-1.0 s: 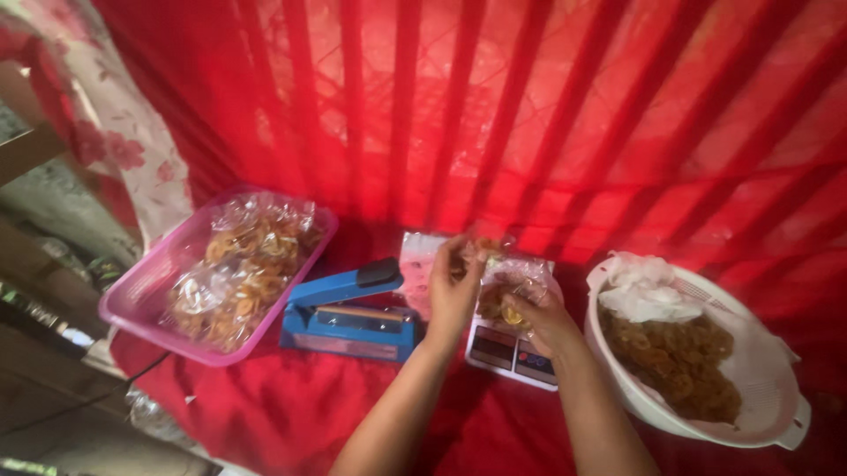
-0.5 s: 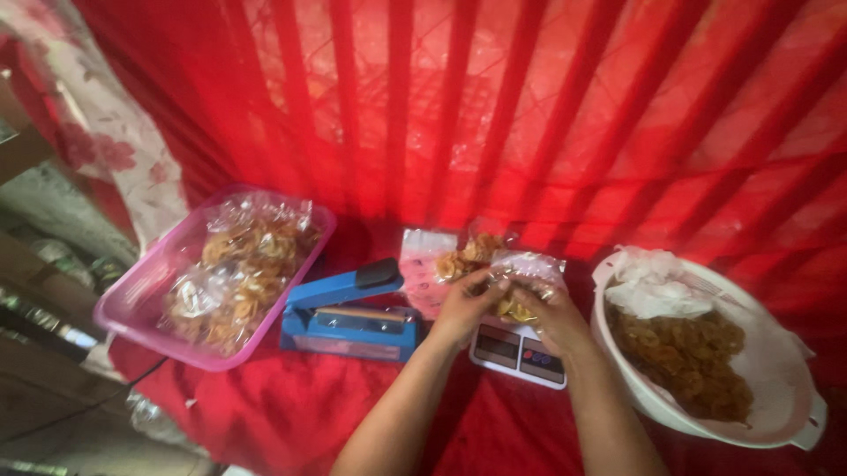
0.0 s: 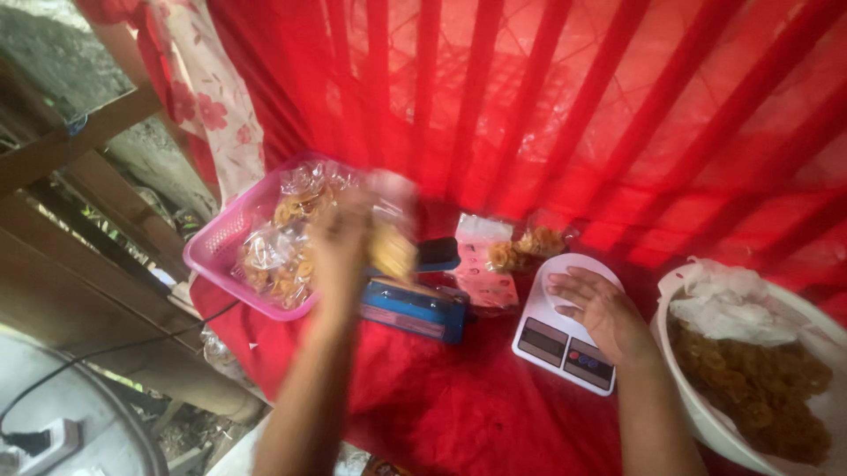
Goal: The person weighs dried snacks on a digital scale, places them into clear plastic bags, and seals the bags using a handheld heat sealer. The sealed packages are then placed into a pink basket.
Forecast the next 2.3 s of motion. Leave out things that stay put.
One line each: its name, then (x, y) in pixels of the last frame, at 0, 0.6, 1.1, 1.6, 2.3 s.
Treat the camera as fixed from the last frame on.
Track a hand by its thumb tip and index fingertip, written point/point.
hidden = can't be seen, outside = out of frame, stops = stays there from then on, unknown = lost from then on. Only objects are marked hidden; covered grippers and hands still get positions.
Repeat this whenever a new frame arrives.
clear bag of dried snacks: (384, 227) (323, 201) stops
empty clear plastic bag: hidden hidden hidden (496, 261) (570, 263)
left hand: (361, 209)/(371, 206) (417, 197)/(385, 161) (543, 239)/(542, 217) (527, 236)/(530, 224) (543, 262)/(549, 259)
right hand: (607, 290)/(570, 270) (500, 324)/(501, 314) (491, 301)/(497, 271) (498, 298)/(499, 269) (616, 246)/(616, 243)

